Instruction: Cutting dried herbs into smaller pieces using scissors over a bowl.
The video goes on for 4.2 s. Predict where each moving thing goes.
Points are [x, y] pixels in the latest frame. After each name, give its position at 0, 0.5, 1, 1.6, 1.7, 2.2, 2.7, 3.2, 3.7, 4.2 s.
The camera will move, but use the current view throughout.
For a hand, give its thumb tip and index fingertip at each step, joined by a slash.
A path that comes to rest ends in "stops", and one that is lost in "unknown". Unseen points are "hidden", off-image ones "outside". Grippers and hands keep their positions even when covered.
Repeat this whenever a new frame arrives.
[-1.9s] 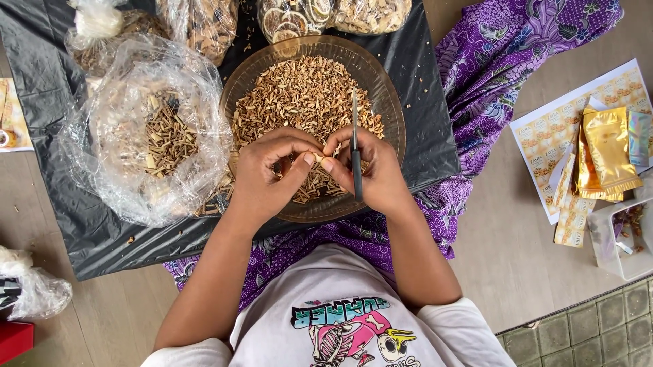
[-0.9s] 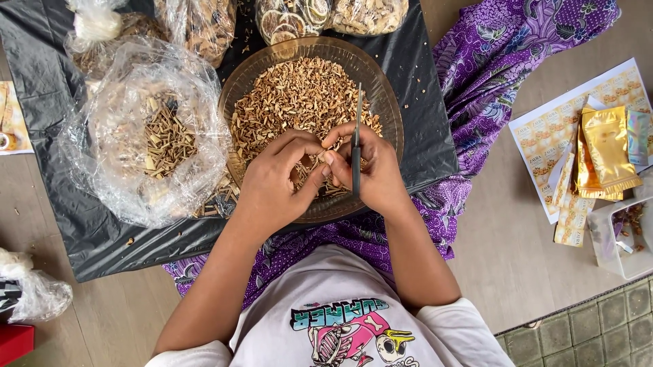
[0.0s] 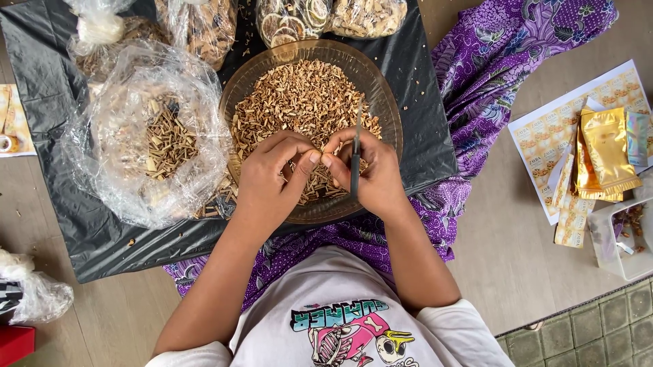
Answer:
black-handled scissors: [356, 151] [345, 149] [353, 144] [319, 163] [319, 164] [318, 159] [318, 161] [321, 167] stops
small dried herb stick: [321, 153] [322, 156] [327, 151] [289, 128] [288, 127] [289, 130] [287, 130] [290, 135] [293, 136] [297, 138]
left hand: [311, 145]/[315, 156] [317, 155]/[320, 157] [315, 155]/[320, 149] [284, 133]/[292, 136] [282, 133]/[290, 136] [283, 134]/[289, 140] [284, 134]/[289, 142] [291, 141]/[295, 149] [291, 139]/[296, 151] [295, 140]/[302, 152]
right hand: [326, 159]/[328, 151] [327, 155]/[326, 152] [333, 154]/[329, 157] [295, 190]/[318, 161] [293, 191]/[317, 157] [303, 179]/[316, 166] [295, 187]/[316, 163] [304, 188]/[321, 181] [308, 188]/[323, 196] [305, 188]/[324, 190]

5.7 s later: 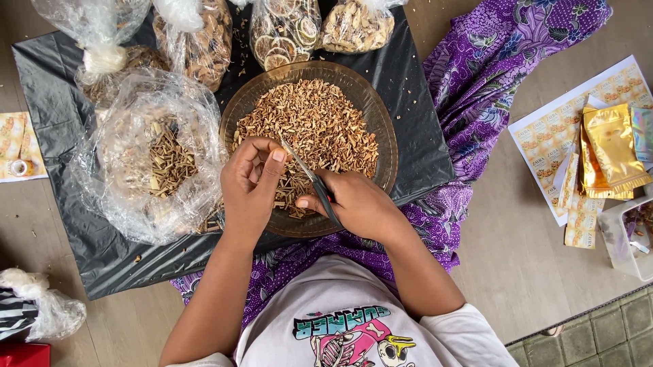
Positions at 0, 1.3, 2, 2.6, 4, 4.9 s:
black-handled scissors: [316, 180] [316, 181] [350, 158] [342, 155] [320, 177] [322, 176]
left hand: [278, 151]/[283, 158] [281, 153]/[283, 158] [291, 154]/[298, 145] [311, 176]/[317, 175] [288, 152]/[276, 141] [285, 151]/[272, 131]
right hand: [302, 200]/[319, 203] [297, 208]/[315, 182] [322, 173]/[329, 177] [322, 165]/[338, 160] [304, 199]/[328, 179] [320, 197]/[330, 179]

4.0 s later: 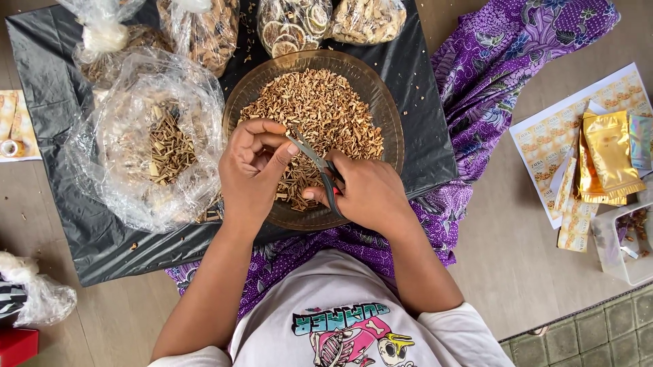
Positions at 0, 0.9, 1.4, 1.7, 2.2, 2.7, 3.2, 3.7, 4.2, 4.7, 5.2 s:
black-handled scissors: [323, 169] [326, 168] [326, 161] [334, 157] [359, 147] [359, 147] [354, 160] [351, 164] [350, 166] [333, 171] [331, 168]
small dried herb stick: [290, 138] [289, 136] [281, 123] hidden hidden hidden hidden hidden hidden hidden hidden
small dried herb stick: hidden hidden hidden hidden hidden hidden [324, 161] [327, 164] [329, 165] [304, 144] [299, 142]
left hand: [293, 142]/[281, 130] [290, 141]/[277, 119] [279, 137]/[276, 116] [278, 141]/[286, 124] [307, 174]/[323, 177] [311, 184]/[319, 185] [311, 165]/[318, 159] [314, 164]/[320, 162] [316, 168]/[322, 165] [299, 149]/[304, 152] [295, 146]/[300, 150]
right hand: [307, 191]/[331, 172] [323, 190]/[333, 172] [320, 175]/[334, 167] [317, 172]/[337, 166] [336, 154]/[346, 150] [331, 157]/[346, 152] [334, 162]/[338, 154] [330, 169]/[332, 161] [333, 165]/[331, 159] [311, 193]/[333, 178] [316, 185]/[340, 190]

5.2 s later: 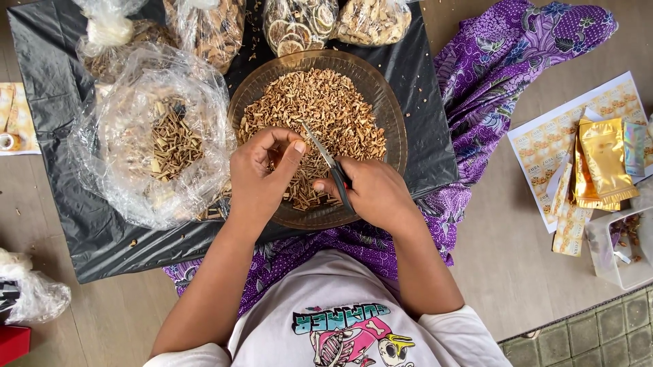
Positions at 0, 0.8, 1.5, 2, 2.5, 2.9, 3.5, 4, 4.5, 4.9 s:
black-handled scissors: [334, 167] [330, 168] [330, 168] [329, 167] [332, 163] [335, 160] [352, 151] [351, 154] [364, 154] [368, 154]
left hand: [299, 143]/[303, 148] [299, 141]/[309, 150] [296, 140]/[305, 150] [296, 141]/[304, 146] [218, 130]/[229, 122] [229, 132]/[233, 107] [276, 181]/[288, 187] [299, 181]/[303, 176] [320, 157]/[326, 144] [324, 161]/[331, 153]
right hand: [319, 183]/[341, 189] [314, 189]/[335, 175] [321, 185]/[336, 193] [316, 184]/[336, 181] [312, 185]/[332, 174] [312, 178]/[332, 171] [326, 166]/[340, 165] [324, 166]/[333, 163] [335, 164]/[334, 153] [339, 163]/[340, 155]

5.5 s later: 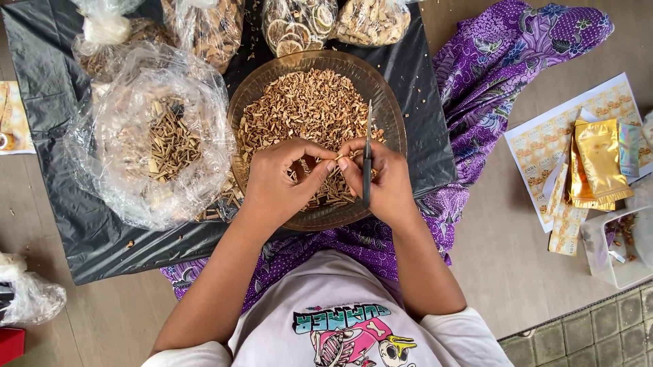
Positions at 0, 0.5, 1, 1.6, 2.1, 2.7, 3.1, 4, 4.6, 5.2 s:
black-handled scissors: [367, 154] [361, 158] [341, 167] [331, 166] [330, 165] [329, 164] [329, 166] [370, 149] [375, 148] [361, 161]
small dried herb stick: [338, 158] [334, 159] [302, 136] [306, 135] [303, 132] [301, 131] [300, 131] hidden hidden hidden
left hand: [325, 162]/[330, 158] [321, 163]/[324, 161] [292, 141]/[300, 142] [303, 138]/[307, 143] [300, 137]/[303, 141] [299, 136]/[301, 140] [297, 134]/[300, 136] [318, 163]/[330, 154] [337, 192]/[341, 185] [320, 165]/[325, 157]
right hand: [343, 162]/[341, 159] [339, 163]/[338, 157] [314, 186]/[332, 169] [316, 184]/[335, 181] [315, 182]/[336, 184] [314, 189]/[336, 186] [315, 182]/[336, 189] [343, 156]/[348, 150] [344, 155]/[350, 151] [333, 167]/[334, 154]

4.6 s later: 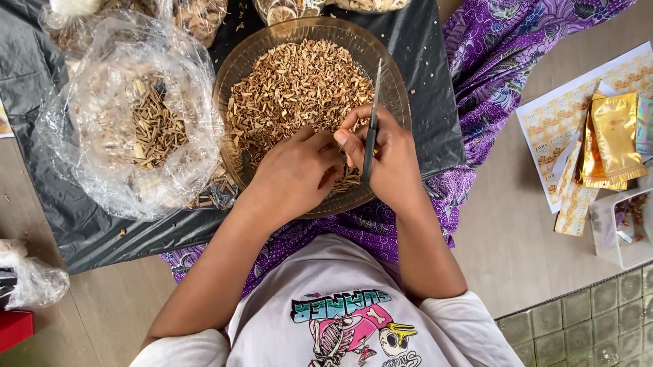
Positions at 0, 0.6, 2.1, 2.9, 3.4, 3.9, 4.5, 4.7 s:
black-handled scissors: [372, 123] [357, 138] [348, 126] [349, 123] [350, 128] [325, 150] stops
small dried herb stick: hidden [324, 139] [319, 135] [315, 131] [315, 128] [297, 116] [296, 110] [295, 110]
left hand: [333, 171]/[338, 164] [314, 143]/[319, 134] [311, 138]/[309, 116] [306, 133]/[310, 136] [306, 128]/[310, 135] [286, 120]/[289, 125] [295, 120]/[298, 127] [297, 120]/[300, 126]
right hand: [340, 131]/[346, 127] [328, 145]/[329, 131] [327, 141]/[329, 137] [324, 133]/[322, 126] [320, 136]/[321, 127] [296, 179]/[320, 161] [303, 175]/[326, 176] [301, 175]/[325, 175]

